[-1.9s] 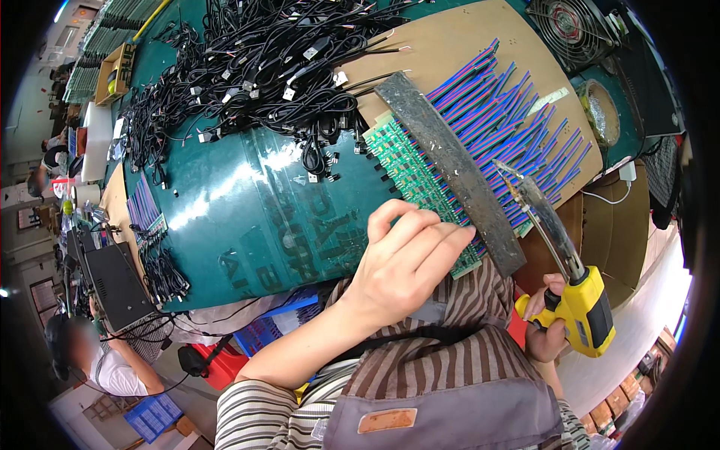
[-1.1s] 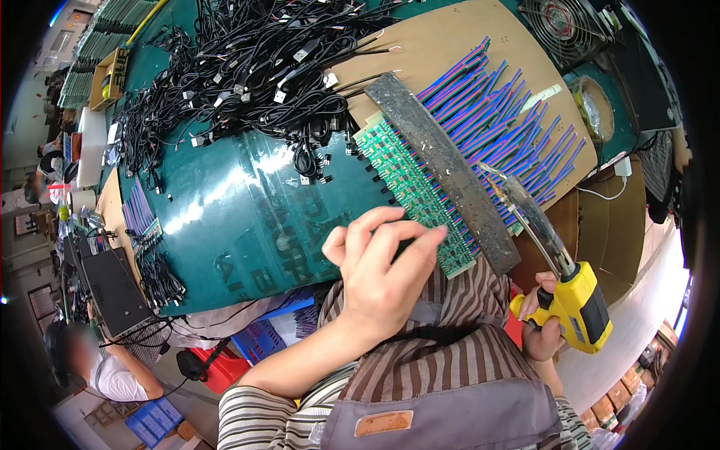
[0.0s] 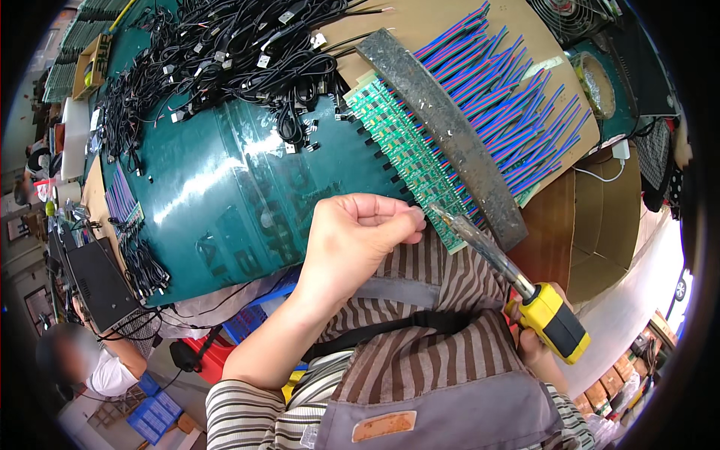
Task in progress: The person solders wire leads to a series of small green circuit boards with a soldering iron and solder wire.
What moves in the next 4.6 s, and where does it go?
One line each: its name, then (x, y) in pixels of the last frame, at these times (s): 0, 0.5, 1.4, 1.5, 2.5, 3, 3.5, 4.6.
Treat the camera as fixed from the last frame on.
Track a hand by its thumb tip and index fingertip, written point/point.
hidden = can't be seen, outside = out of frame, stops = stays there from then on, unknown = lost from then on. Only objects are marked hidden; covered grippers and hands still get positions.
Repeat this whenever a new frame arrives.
yellow soldering gun: (533, 298) (529, 300) (568, 259) (566, 260) (649, 225) (627, 256) (586, 276) (575, 280)
small black three-pin component: hidden hidden hidden hidden (292, 139) (309, 144) hidden (433, 221)
left hand: (419, 212)/(414, 214) (421, 210)/(413, 213) (418, 214)/(412, 216) (415, 217)/(411, 214) (282, 151)/(278, 138) (305, 153)/(291, 145) (302, 156)/(292, 151) (423, 234)/(426, 223)
right hand: (512, 334)/(518, 309) (510, 333)/(518, 308) (548, 308)/(532, 256) (551, 310)/(535, 258) (627, 262)/(622, 226) (604, 311)/(592, 254) (567, 330)/(552, 276) (551, 332)/(539, 278)

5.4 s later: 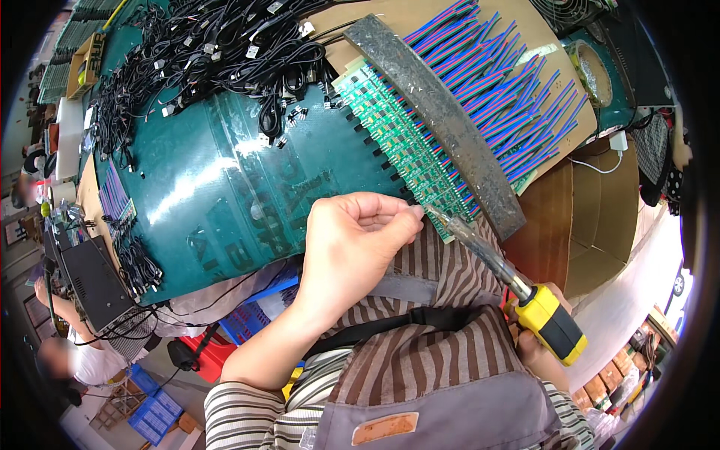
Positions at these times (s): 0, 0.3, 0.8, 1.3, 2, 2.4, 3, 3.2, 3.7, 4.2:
yellow soldering gun: (531, 298) (532, 303) (551, 294) (547, 288) (543, 292) (541, 290) (530, 302) (527, 303) (532, 305) (549, 298)
small black three-pin component: (280, 143) (280, 143) (280, 143) (286, 145) (428, 224) stops
left hand: (415, 210)/(409, 212) (416, 211)/(410, 212) (418, 212)/(410, 212) (280, 155)/(269, 148) (423, 228)/(424, 223) (420, 222)/(419, 217) (419, 219)/(418, 221) (420, 221)/(419, 222) (420, 220)/(420, 221) (423, 226)/(420, 219)

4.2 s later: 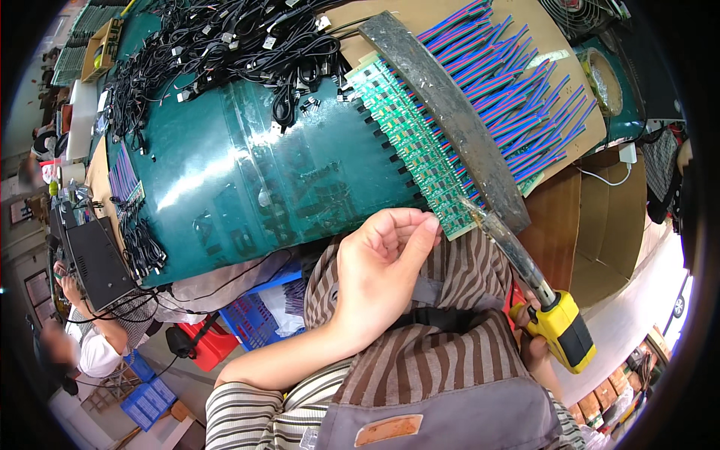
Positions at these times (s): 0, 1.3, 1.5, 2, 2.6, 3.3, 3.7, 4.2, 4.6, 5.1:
yellow soldering gun: (551, 306) (562, 292) (571, 290) (565, 293) (535, 310) (533, 315) (585, 268) (586, 204) (570, 202) (567, 199)
small black three-pin component: hidden (461, 212) (456, 203) (441, 224) (436, 225) (438, 226) (437, 227) hidden hidden hidden
black USB cable: hidden hidden hidden hidden hidden hidden hidden hidden (363, 33) (379, 25)
left hand: (430, 223)/(427, 216) (432, 223)/(444, 206) (438, 222)/(455, 205) (430, 239)/(439, 220) (429, 228)/(425, 225) (429, 225)/(423, 225) (432, 231)/(427, 227) (358, 87)/(358, 81) (372, 31)/(379, 24) (373, 27)/(379, 15)
right hand: (527, 340)/(523, 314) (539, 343)/(537, 287) (549, 336)/(538, 285) (542, 343)/(536, 287) (520, 333)/(525, 314) (516, 341)/(522, 321) (565, 330)/(549, 276) (559, 289)/(543, 226) (546, 284)/(532, 226) (549, 276)/(530, 224)

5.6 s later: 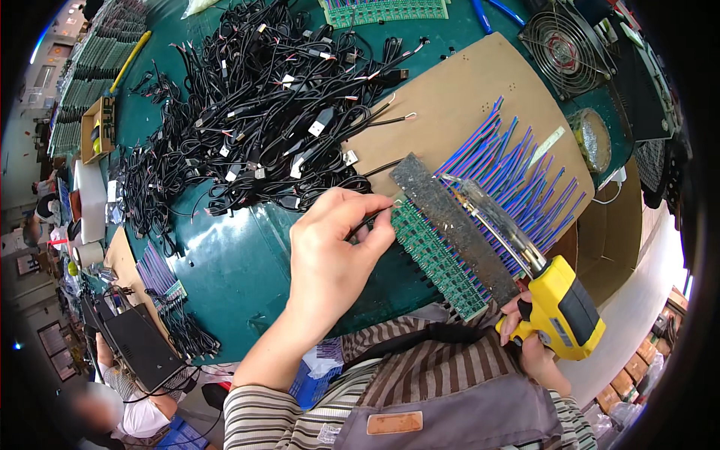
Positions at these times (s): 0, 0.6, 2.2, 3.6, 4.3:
yellow soldering gun: (544, 276) (538, 280) (519, 278) (534, 282) (528, 282)
black USB cable: (362, 225) (358, 231) (366, 197) (377, 235) (380, 235)
left hand: (384, 215)/(384, 201) (394, 212)/(391, 207) (392, 212)/(380, 211) (397, 222)/(399, 215) (400, 220)/(401, 212)
right hand: (528, 349)/(516, 293) (529, 343)/(519, 292) (511, 339)/(505, 315) (528, 346)/(515, 307) (518, 341)/(513, 333)

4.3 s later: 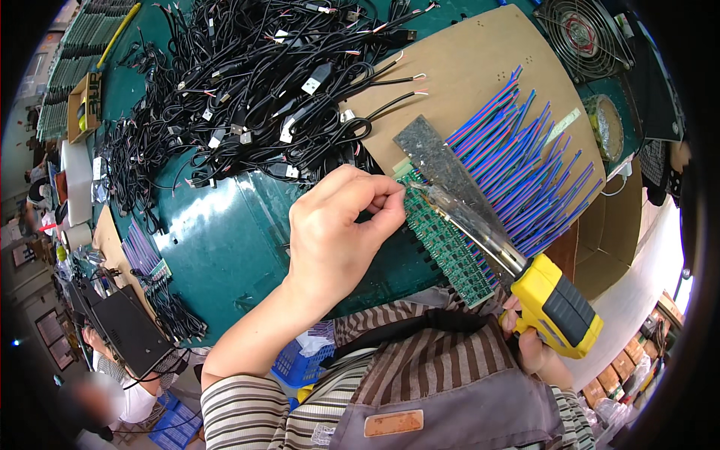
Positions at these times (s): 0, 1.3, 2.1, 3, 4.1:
yellow soldering gun: (526, 272) (561, 266) (557, 270) (532, 279) (539, 280)
black USB cable: (358, 128) (358, 128) (353, 146) (343, 152) (345, 152)
left hand: (393, 195)/(393, 187) (385, 187)/(388, 179) (391, 192)/(402, 188) (398, 209)/(409, 196) (395, 220)/(415, 200)
right hand: (514, 335)/(508, 325) (552, 338)/(525, 280) (549, 348)/(526, 285) (517, 340)/(511, 321) (537, 351)/(520, 297)

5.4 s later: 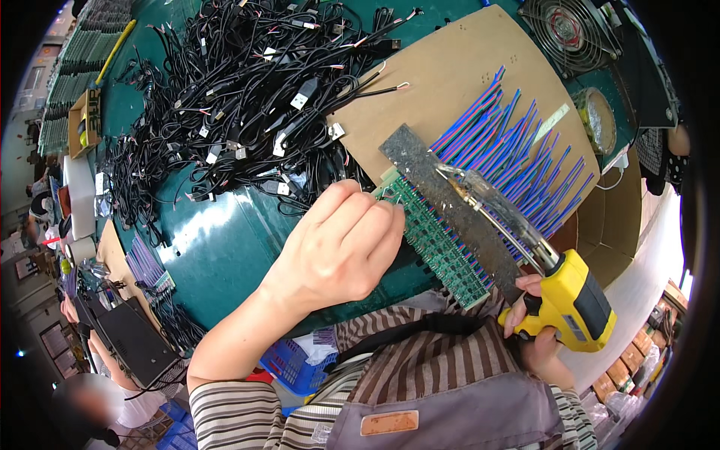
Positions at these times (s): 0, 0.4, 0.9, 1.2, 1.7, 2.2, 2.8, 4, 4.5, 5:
yellow soldering gun: (559, 271) (565, 266) (564, 272) (558, 274) (550, 281) (528, 292) (524, 291) (537, 296) (528, 295) (535, 299)
black USB cable: (326, 169) (337, 174) (353, 181) hidden hidden hidden hidden hidden hidden hidden
black USB cable: (356, 87) (356, 87) (328, 118) (332, 158) (329, 162) (329, 167) (327, 164) (323, 165) (324, 175) (325, 176)
left hand: (380, 235)/(396, 210) (366, 139)/(376, 124) (364, 101)/(370, 86) (392, 233)/(413, 210) (388, 241)/(406, 209) (387, 240)/(405, 209) (387, 242)/(402, 211) (387, 235)/(402, 215) (394, 242)/(408, 220) (394, 240)/(408, 219)
right hand: (547, 339)/(521, 284) (552, 338)/(525, 280) (554, 341)/(526, 284) (553, 342)/(524, 288) (548, 357)/(523, 295) (517, 347)/(512, 322) (512, 345)/(512, 319) (522, 349)/(515, 320) (515, 350)/(511, 326) (515, 352)/(516, 325)

